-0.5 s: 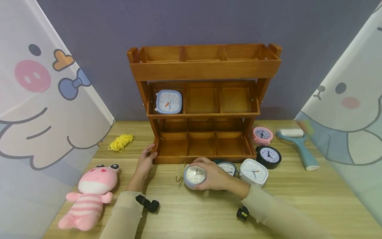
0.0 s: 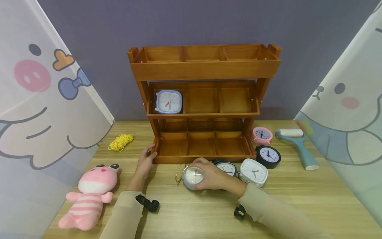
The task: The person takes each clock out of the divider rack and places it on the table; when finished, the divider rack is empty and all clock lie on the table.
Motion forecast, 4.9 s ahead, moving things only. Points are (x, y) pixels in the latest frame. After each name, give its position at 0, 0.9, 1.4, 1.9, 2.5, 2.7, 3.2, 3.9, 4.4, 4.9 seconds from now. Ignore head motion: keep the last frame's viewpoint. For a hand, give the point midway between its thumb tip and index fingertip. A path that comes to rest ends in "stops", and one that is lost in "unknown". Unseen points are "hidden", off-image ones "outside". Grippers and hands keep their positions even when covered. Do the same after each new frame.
right hand: (189, 181) (187, 149) (169, 108) (164, 104) (160, 101) (159, 101) (159, 101) (159, 99) (162, 105) (163, 110)

